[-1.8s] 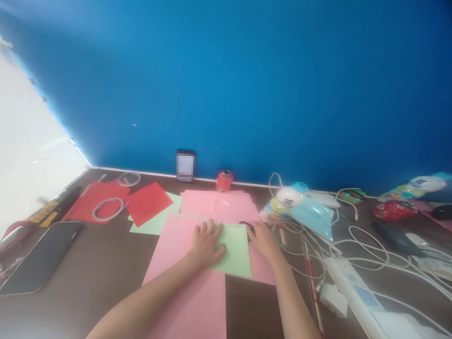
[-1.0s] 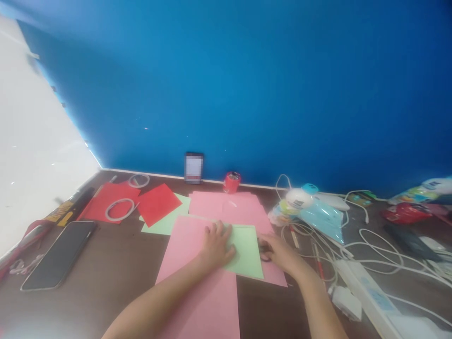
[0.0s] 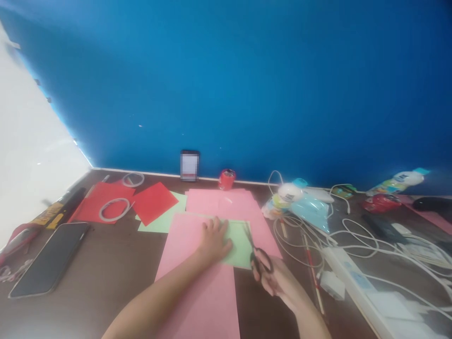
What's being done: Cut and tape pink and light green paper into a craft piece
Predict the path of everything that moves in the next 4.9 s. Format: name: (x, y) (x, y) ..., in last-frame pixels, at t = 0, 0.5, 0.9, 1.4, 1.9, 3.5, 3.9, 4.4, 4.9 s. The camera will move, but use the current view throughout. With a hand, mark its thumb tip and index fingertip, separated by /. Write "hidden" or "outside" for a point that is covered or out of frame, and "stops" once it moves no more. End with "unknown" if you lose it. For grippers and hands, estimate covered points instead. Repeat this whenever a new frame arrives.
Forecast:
light green paper square: (236, 245) (235, 243) (234, 242) (234, 241) (235, 241) (232, 271) (231, 271) (224, 260) (212, 262)
black-handled scissors: (256, 253) (241, 240) (239, 243) (237, 243) (235, 244) (249, 231) (248, 228) (254, 230) (242, 231)
left hand: (230, 239)/(226, 221) (230, 239)/(226, 219) (231, 239)/(226, 219) (231, 239)/(226, 219) (231, 238)/(226, 219) (198, 249)/(199, 233) (225, 238)/(229, 236) (214, 224)/(215, 226) (208, 224)/(209, 222)
right hand: (259, 252)/(258, 264) (242, 235)/(240, 252) (237, 238)/(237, 255) (233, 239)/(236, 255) (234, 239)/(237, 255) (246, 228)/(245, 239) (247, 226)/(244, 234) (253, 228)/(248, 235) (240, 232)/(235, 234)

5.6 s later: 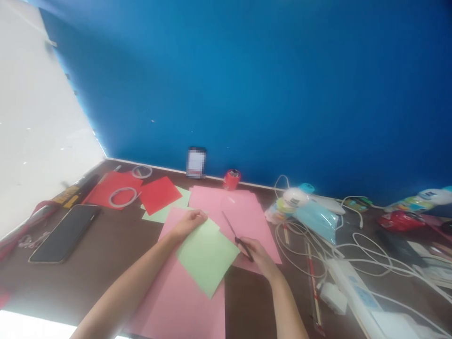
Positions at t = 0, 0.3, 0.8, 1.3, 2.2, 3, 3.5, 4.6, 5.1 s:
black-handled scissors: (237, 238) (239, 250) (233, 250) stops
left hand: (206, 216)/(205, 222) (207, 217)/(207, 221) (208, 219)/(207, 224) (207, 217)/(209, 224) (207, 218)/(209, 228) (208, 218)/(207, 229) (208, 217)/(208, 228) (207, 216)/(211, 225) (207, 226)/(210, 216)
right hand: (237, 242)/(240, 254) (237, 251)/(242, 263) (231, 254)/(242, 266) (231, 254)/(240, 265) (233, 255)/(239, 267) (233, 254)/(242, 267) stops

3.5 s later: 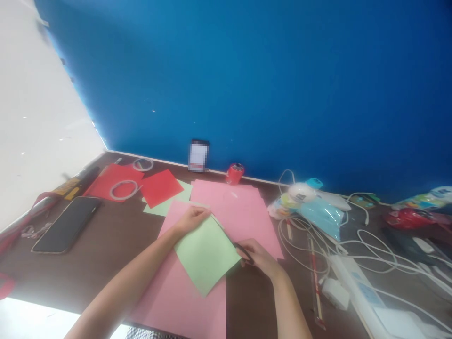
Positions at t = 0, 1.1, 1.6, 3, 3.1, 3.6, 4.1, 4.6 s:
left hand: (210, 211)/(211, 222) (210, 210)/(214, 219) (209, 220)/(213, 211) (210, 219)/(211, 214) (209, 219)/(211, 214) (209, 221)/(215, 211) (211, 223)/(217, 214) (212, 226)/(217, 210)

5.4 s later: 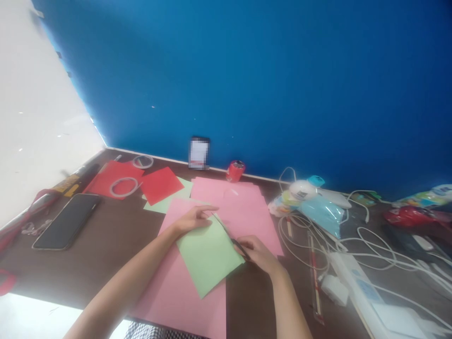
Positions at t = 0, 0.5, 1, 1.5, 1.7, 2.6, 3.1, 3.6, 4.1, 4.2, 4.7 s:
light green paper square: (209, 255) (205, 251) (166, 173) (164, 176) (169, 177) stops
black-handled scissors: (234, 240) (242, 229) (254, 217) stops
thin white tape roll: (124, 186) (124, 186) (124, 186) (124, 186) (124, 186) (202, 208) (201, 210) (201, 213) (201, 213) (202, 214) (168, 189)
left hand: (212, 223)/(218, 209) (202, 220)/(211, 211) (162, 185)/(159, 176) (160, 189)/(154, 179) (152, 189)/(150, 177) (198, 223)/(201, 226) (200, 228)/(208, 221) (200, 228)/(205, 227) (203, 224)/(204, 228) (206, 226)/(207, 231) (177, 203)/(180, 198)
right hand: (233, 244)/(245, 256) (241, 232)/(245, 242) (252, 225)/(250, 223) (225, 235)/(219, 228) (225, 235)/(219, 228) (217, 223)/(217, 215) (216, 224)/(213, 221) (214, 225)/(209, 223) (215, 224)/(208, 225) (214, 227)/(207, 229) (223, 222)/(222, 211)

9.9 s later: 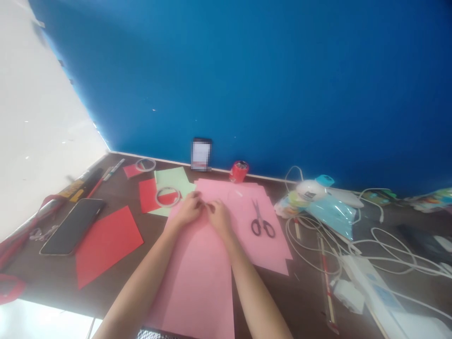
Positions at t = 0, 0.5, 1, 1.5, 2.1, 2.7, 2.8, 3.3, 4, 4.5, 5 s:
thin white tape roll: (168, 197) (168, 197) (168, 197) (168, 197) (168, 197) (168, 197) (168, 197) (168, 197) (165, 197) (209, 197) (208, 196)
left hand: (200, 205)/(204, 206) (199, 206)/(205, 206) (202, 206)/(207, 206) (199, 205)/(206, 205) (200, 208)/(209, 205) (210, 213)/(213, 209) (212, 213)/(215, 206) (197, 201)/(203, 198) (184, 197)/(183, 192) (206, 203)/(208, 197) (209, 205)/(214, 199)
right hand: (208, 205)/(204, 205) (210, 205)/(206, 206) (216, 202)/(214, 203) (215, 204)/(211, 205) (217, 203)/(214, 205) (220, 202)/(218, 203) (220, 201)/(219, 203) (248, 199)/(246, 197) (245, 200)/(241, 200) (222, 205)/(217, 195) (216, 206)/(210, 196)

